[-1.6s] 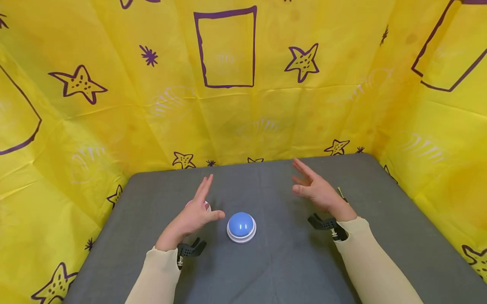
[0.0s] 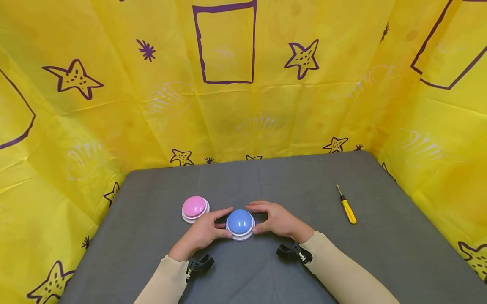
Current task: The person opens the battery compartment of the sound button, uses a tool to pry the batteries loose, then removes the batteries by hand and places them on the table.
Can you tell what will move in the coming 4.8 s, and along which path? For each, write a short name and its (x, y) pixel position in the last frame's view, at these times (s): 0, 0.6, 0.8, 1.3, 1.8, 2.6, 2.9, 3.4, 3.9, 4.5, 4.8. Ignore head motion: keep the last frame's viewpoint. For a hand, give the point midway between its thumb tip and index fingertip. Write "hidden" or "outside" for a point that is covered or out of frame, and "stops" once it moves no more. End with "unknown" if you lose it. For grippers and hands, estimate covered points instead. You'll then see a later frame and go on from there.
blue sound button with white base: (240, 225) (240, 225) (240, 224) (242, 219) (247, 217) (251, 208) (251, 207) (248, 207) (249, 204) (250, 202) (250, 201)
left hand: (231, 224) (232, 224) (232, 224) (234, 219) (238, 217) (237, 208) (237, 207) (237, 204) (238, 203) stops
right hand: (246, 222) (244, 223) (244, 222) (246, 217) (248, 212) (254, 205) (254, 204) (250, 206) (251, 206) (255, 200) (257, 196)

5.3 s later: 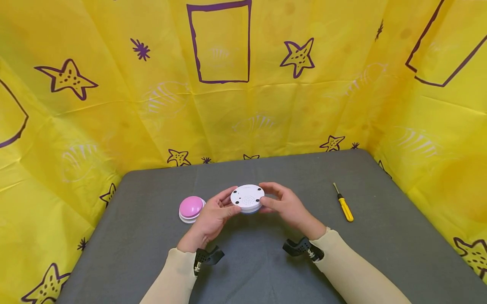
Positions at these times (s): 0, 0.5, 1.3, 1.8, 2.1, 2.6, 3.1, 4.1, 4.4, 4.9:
blue sound button with white base: (247, 198) (248, 199) (255, 206) (257, 210) (255, 205) (253, 200) (259, 206) (254, 200) stops
small white battery cover: hidden (244, 195) (251, 200) (250, 205) (248, 201) (247, 199) (254, 209) (253, 205) stops
right hand: (255, 194) (256, 196) (260, 197) (259, 200) (259, 194) (260, 195) (260, 194) (259, 194) (263, 193) (252, 212)

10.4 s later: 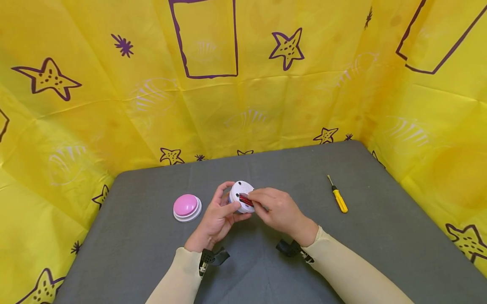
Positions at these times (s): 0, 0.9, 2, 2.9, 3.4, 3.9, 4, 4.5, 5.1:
blue sound button with white base: (242, 197) (244, 198) (245, 200) (247, 205) (246, 205) (250, 206) (250, 206) (251, 208) (249, 211)
small white battery cover: (247, 195) (250, 193) (280, 178) (292, 179) stops
left hand: (235, 194) (232, 195) (232, 200) (234, 206) (233, 206) (238, 204) (238, 205) (242, 209) (240, 213)
right hand: (248, 202) (253, 196) (282, 176) (295, 179) (288, 182) (261, 202) (260, 204) (260, 205) (266, 203)

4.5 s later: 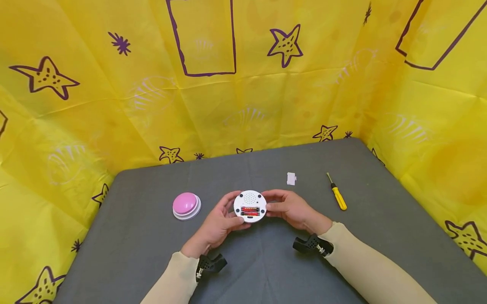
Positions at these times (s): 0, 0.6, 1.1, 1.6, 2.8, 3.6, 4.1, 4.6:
yellow-handled screwdriver: (338, 194) (338, 194) (338, 194) (338, 194) (339, 192) (342, 189) (340, 180) (335, 174)
right hand: (259, 203) (265, 201) (302, 182) (339, 174) (337, 198) (341, 195) (342, 186) (345, 176)

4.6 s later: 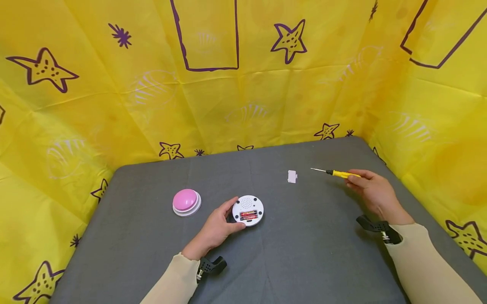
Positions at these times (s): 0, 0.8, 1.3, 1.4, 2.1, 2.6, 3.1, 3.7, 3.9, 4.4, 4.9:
yellow-handled screwdriver: (338, 173) (330, 173) (303, 179) (297, 182) (279, 193) (276, 194) (277, 194) (275, 193) (272, 193) (266, 195) (263, 194)
right hand: (347, 174) (340, 164) (311, 171) (305, 174) (282, 188) (277, 188) (280, 188) (275, 189) (271, 188) (262, 186) (257, 187)

